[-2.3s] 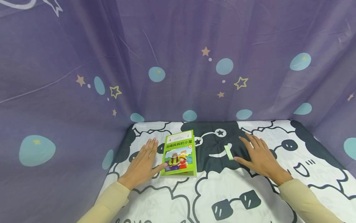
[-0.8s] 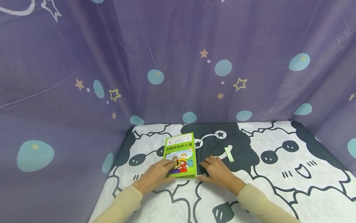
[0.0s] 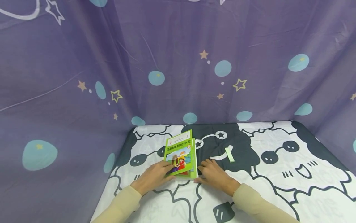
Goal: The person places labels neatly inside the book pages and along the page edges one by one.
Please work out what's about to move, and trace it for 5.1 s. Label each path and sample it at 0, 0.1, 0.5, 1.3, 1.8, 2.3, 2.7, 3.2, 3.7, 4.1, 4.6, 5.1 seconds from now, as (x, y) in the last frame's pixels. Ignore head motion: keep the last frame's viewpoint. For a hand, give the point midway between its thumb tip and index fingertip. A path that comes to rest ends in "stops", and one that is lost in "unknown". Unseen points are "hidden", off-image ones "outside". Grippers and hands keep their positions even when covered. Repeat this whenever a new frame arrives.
green-covered paperback book: (181, 155) (181, 155) (180, 155) (173, 157) (167, 156) (166, 157) stops
left hand: (171, 172) (170, 172) (168, 171) (162, 173) (158, 172) (159, 168) (159, 168) (157, 169) stops
right hand: (193, 176) (193, 176) (193, 176) (193, 176) (193, 176) (193, 176) (193, 175) (194, 176) (197, 172) (210, 162) (226, 159) (227, 160)

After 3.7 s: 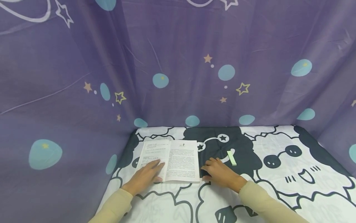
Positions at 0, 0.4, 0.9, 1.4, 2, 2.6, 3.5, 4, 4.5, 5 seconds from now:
right hand: (199, 174) (212, 165) (229, 163) (229, 163) (227, 158) (227, 156) (226, 153) stops

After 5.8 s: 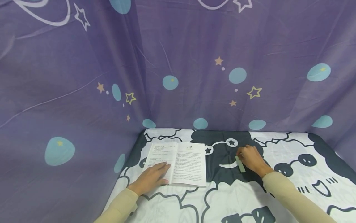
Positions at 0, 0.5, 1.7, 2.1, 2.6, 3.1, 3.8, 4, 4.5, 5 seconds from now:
pale green sticky label: hidden (238, 157) (237, 155) (234, 154) (228, 152) (221, 150) (211, 150) (208, 149) (203, 149) (201, 150)
right hand: (234, 155) (236, 155) (233, 153) (229, 152) (225, 151) (217, 150) (209, 151) (207, 150) (203, 148) (200, 151)

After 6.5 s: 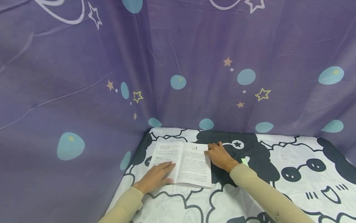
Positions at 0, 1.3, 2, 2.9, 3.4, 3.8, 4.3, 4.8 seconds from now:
right hand: (203, 153) (213, 160) (228, 165) (241, 172) (243, 172) (244, 171) (243, 168) (239, 163)

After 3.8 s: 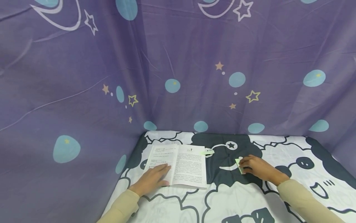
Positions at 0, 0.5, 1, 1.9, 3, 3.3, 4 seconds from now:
right hand: (238, 171) (236, 167) (233, 163) (234, 161) (233, 159) stops

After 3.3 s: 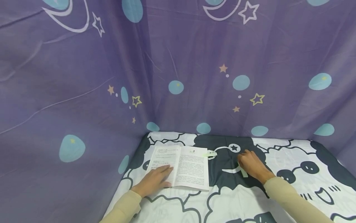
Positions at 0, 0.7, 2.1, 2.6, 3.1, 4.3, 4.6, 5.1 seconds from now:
pale green sticky label: hidden (241, 163) (239, 161) (236, 159) (230, 158) (216, 159) (210, 159) (204, 161)
right hand: (236, 162) (237, 160) (236, 160) (233, 160) (229, 159) (213, 160) (209, 160) (203, 162)

